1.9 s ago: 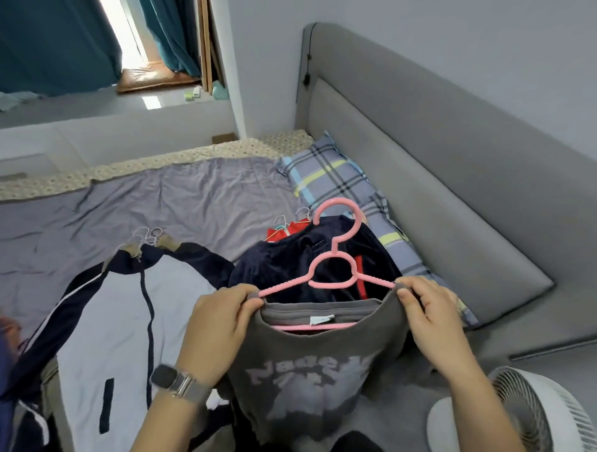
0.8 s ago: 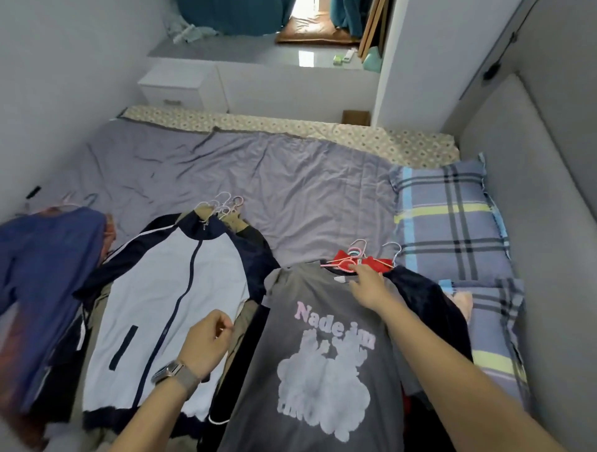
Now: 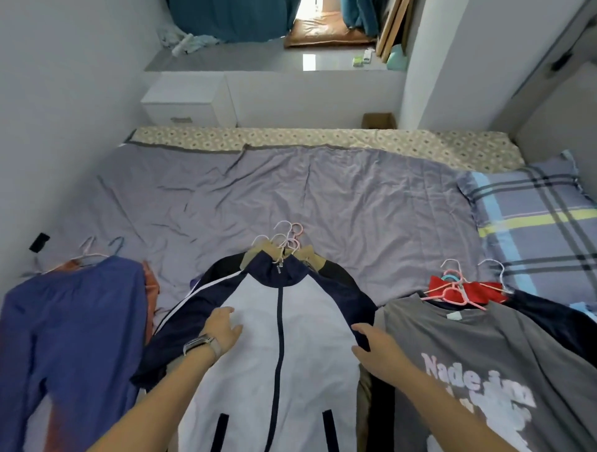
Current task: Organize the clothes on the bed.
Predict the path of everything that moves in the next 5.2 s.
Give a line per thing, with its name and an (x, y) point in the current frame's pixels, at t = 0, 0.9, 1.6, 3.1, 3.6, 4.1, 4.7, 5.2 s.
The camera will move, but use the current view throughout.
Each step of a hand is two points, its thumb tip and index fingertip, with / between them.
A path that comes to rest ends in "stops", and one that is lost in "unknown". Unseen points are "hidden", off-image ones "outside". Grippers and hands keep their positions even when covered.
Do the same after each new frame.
white and navy track jacket: (278, 354) (281, 356) outside outside outside (549, 444) (520, 407) (520, 407)
left hand: (239, 326)/(230, 310) (228, 290)/(230, 291) outside unknown
right hand: (352, 344)/(352, 322) (365, 372)/(359, 350) (415, 450)/(411, 378) unknown

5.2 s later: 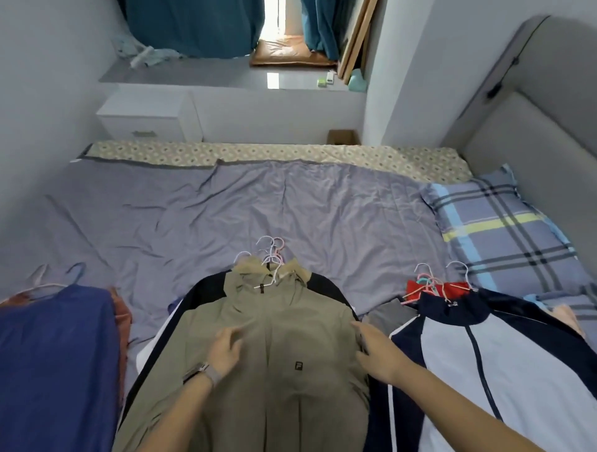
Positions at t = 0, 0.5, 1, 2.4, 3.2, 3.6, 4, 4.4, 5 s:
olive hooded jacket: (266, 368) (272, 368) (280, 380) outside outside outside outside outside (465, 373)
left hand: (236, 347)/(236, 335) (238, 320)/(213, 298) (244, 329)/(236, 348) unknown
right hand: (359, 353)/(345, 329) (351, 358)/(346, 332) (368, 372)/(361, 342) unknown

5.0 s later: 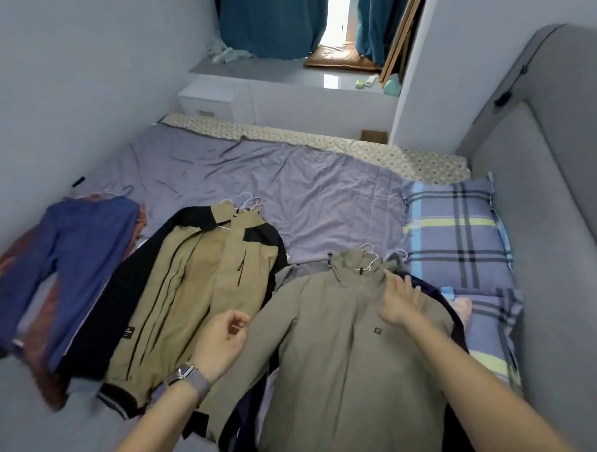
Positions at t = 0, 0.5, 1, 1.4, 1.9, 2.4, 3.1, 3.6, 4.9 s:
tan and black jacket: (191, 294) (191, 294) (191, 294) (207, 271) (205, 271) (208, 266) (215, 271) (145, 282) outside
left hand: (244, 328)/(252, 323) (177, 304)/(181, 300) (165, 243)/(165, 242) (174, 268)/(170, 253) (200, 279)/(204, 279) (205, 228)/(202, 213) (196, 229)/(193, 234) (96, 264)/(79, 268) outside
right hand: (383, 308)/(389, 270) (273, 272)/(275, 252) (212, 265)/(229, 260) (221, 278)/(230, 278) (190, 271)/(191, 279) (211, 270)/(213, 264) (224, 269)/(226, 258) (215, 247)/(238, 227) outside

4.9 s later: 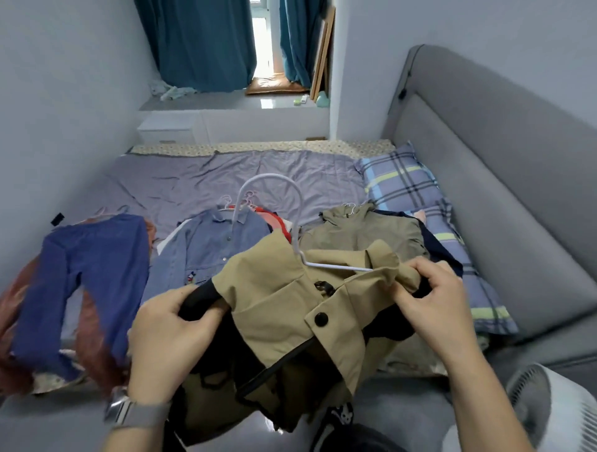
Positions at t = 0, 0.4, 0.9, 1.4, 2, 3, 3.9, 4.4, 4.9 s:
tan and black jacket: (298, 340) (371, 334) (379, 307) (361, 283) (381, 272) stops
blue denim jacket: (201, 252) (201, 252) (201, 252) (201, 252) (201, 252) (201, 252) (237, 276) (213, 258) (177, 260)
left hand: (223, 302)/(214, 295) (316, 269)/(301, 275) (360, 199)/(348, 209) (327, 195)/(324, 186) (250, 237)/(250, 228) (161, 232)/(163, 227) (174, 231)/(175, 223) (166, 223)/(165, 214) (121, 207)/(126, 207)
right hand: (384, 282)/(391, 284) (476, 277)/(484, 284) (464, 201)/(468, 198) (407, 173)/(414, 171) (301, 220)/(302, 213) (239, 228)/(246, 223) (236, 217)/(245, 213) (212, 208)/(224, 212) (181, 216)/(186, 201)

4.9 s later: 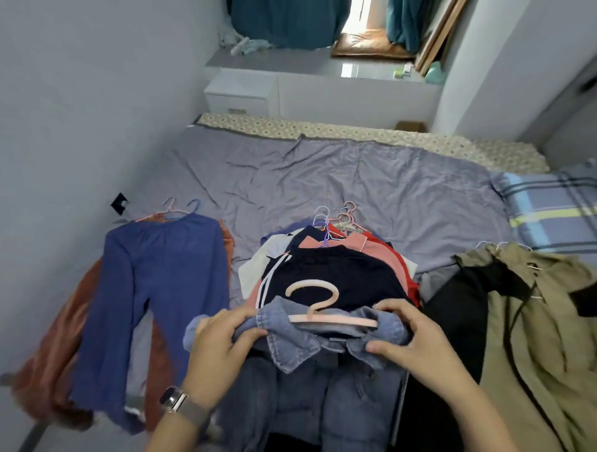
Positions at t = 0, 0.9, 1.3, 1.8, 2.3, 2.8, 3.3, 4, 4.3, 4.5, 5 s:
blue denim jacket: (312, 373) outside outside outside outside (542, 381) (546, 356) stops
navy track pants with white stripes: (340, 275) (340, 275) (340, 275) (340, 275) (340, 275) (340, 275) (340, 275) (340, 275) (336, 302) stops
right hand: (364, 346)/(372, 314) outside unknown

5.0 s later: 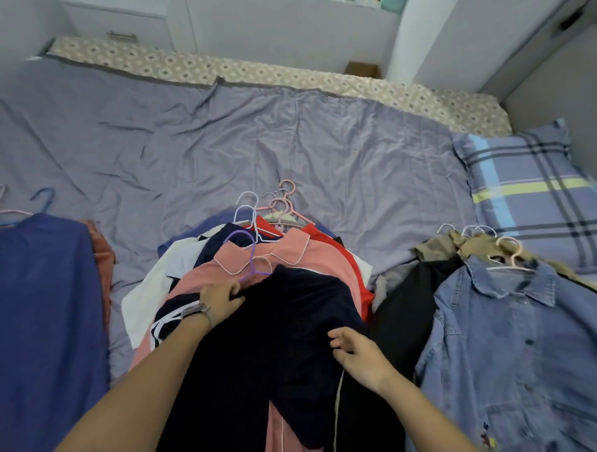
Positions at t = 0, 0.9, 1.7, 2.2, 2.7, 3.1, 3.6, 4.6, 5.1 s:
navy track pants with white stripes: (266, 345) outside hidden hidden hidden hidden hidden outside outside
left hand: (244, 301)/(230, 298) outside unknown
right hand: (337, 353)/(327, 337) outside unknown

